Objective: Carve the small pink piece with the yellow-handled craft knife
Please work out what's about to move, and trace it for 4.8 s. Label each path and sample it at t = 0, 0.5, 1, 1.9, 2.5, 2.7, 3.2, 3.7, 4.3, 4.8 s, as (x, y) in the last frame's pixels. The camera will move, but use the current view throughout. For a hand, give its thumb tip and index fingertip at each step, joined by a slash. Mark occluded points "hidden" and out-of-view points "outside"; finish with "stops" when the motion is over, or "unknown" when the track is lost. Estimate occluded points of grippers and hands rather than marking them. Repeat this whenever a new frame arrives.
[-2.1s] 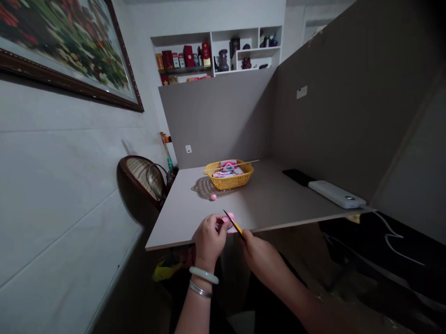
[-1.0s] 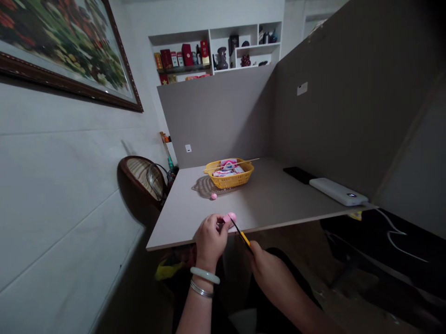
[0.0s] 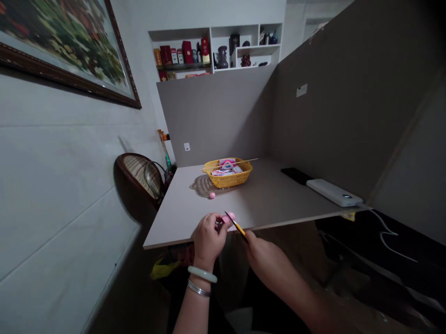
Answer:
yellow-handled craft knife: (239, 228) (249, 243) (248, 242) (246, 236) (249, 238) (239, 230) (245, 236) (248, 239) (239, 229) (238, 229)
right hand: (248, 243)/(247, 250) (257, 256)/(254, 264) (256, 257)/(256, 265) (253, 249)/(251, 255) (254, 250)/(253, 258) (248, 243)/(246, 249) (251, 247)/(250, 254) (254, 251)/(253, 259) (248, 243)/(246, 248) (248, 242)/(245, 247)

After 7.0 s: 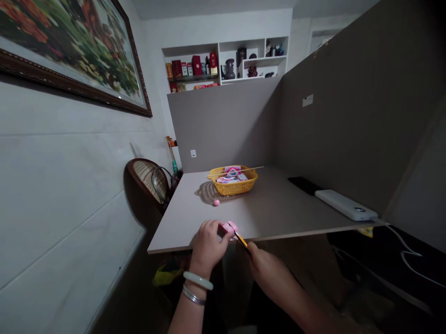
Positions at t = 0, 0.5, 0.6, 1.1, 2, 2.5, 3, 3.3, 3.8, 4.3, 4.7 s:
yellow-handled craft knife: (242, 240) (244, 244) (249, 252) (247, 249) (247, 247) (243, 242) (252, 252) (251, 249) (246, 243) (245, 242) (240, 237)
right hand: (250, 255)/(249, 261) (252, 260)/(250, 266) (255, 264)/(253, 271) (253, 263)/(251, 269) (255, 261)/(253, 268) (251, 257)/(250, 264) (260, 266)/(259, 275) (259, 265)/(258, 274) (255, 258)/(254, 265) (253, 256)/(252, 262) (249, 252)/(248, 258)

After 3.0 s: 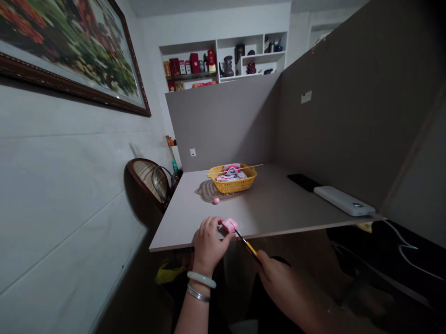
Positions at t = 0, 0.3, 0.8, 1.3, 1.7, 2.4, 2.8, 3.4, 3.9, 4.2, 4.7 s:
yellow-handled craft knife: (251, 248) (250, 245) (245, 239) (244, 238) (239, 233) (237, 232) (236, 230) (239, 234) (245, 241) (236, 231) (241, 236)
right hand: (259, 261)/(257, 269) (258, 260)/(257, 268) (254, 253)/(253, 260) (252, 252)/(251, 257) (248, 248)/(247, 253) (248, 246)/(247, 252) (246, 246)/(246, 249) (249, 249)/(247, 253) (252, 252)/(250, 258) (245, 246)/(245, 251) (249, 249)/(247, 255)

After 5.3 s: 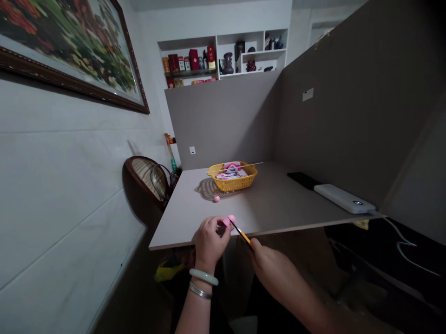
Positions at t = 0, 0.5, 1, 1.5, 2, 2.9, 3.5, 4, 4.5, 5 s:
yellow-handled craft knife: (245, 237) (240, 232) (238, 230) (237, 231) (239, 232) (241, 233) (248, 246) (244, 237) (239, 232) (254, 251)
right hand: (252, 250)/(251, 255) (250, 247)/(249, 252) (248, 246)/(248, 251) (248, 246)/(246, 251) (249, 248)/(247, 254) (249, 249)/(247, 255) (254, 257)/(252, 265) (251, 251)/(249, 257) (250, 248)/(249, 253) (262, 265)/(260, 275)

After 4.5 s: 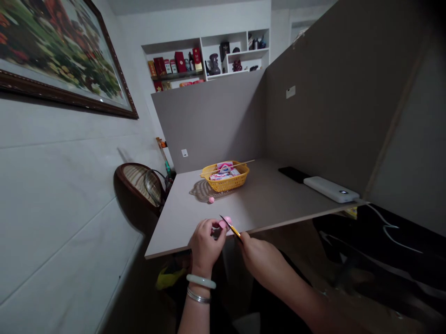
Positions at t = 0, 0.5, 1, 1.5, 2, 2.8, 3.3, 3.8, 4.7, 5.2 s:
yellow-handled craft knife: (235, 231) (251, 249) (253, 249) (243, 240) (247, 246) (247, 245) (248, 245) (243, 239) (238, 234) (238, 234)
right hand: (246, 246)/(246, 251) (259, 262)/(258, 272) (263, 265)/(262, 274) (253, 255)/(251, 262) (254, 256)/(252, 263) (253, 257)/(252, 265) (254, 256)/(253, 264) (252, 253)/(250, 260) stops

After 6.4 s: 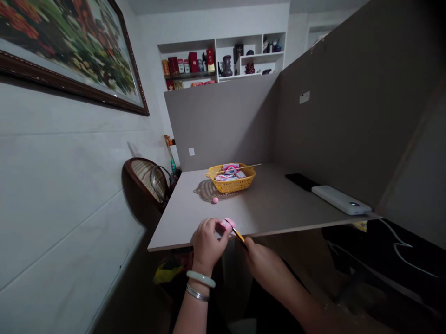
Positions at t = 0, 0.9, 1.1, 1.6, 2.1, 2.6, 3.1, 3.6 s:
yellow-handled craft knife: (239, 236) (241, 236) (250, 245) (245, 239) (249, 241) (243, 235) (244, 238) (240, 234)

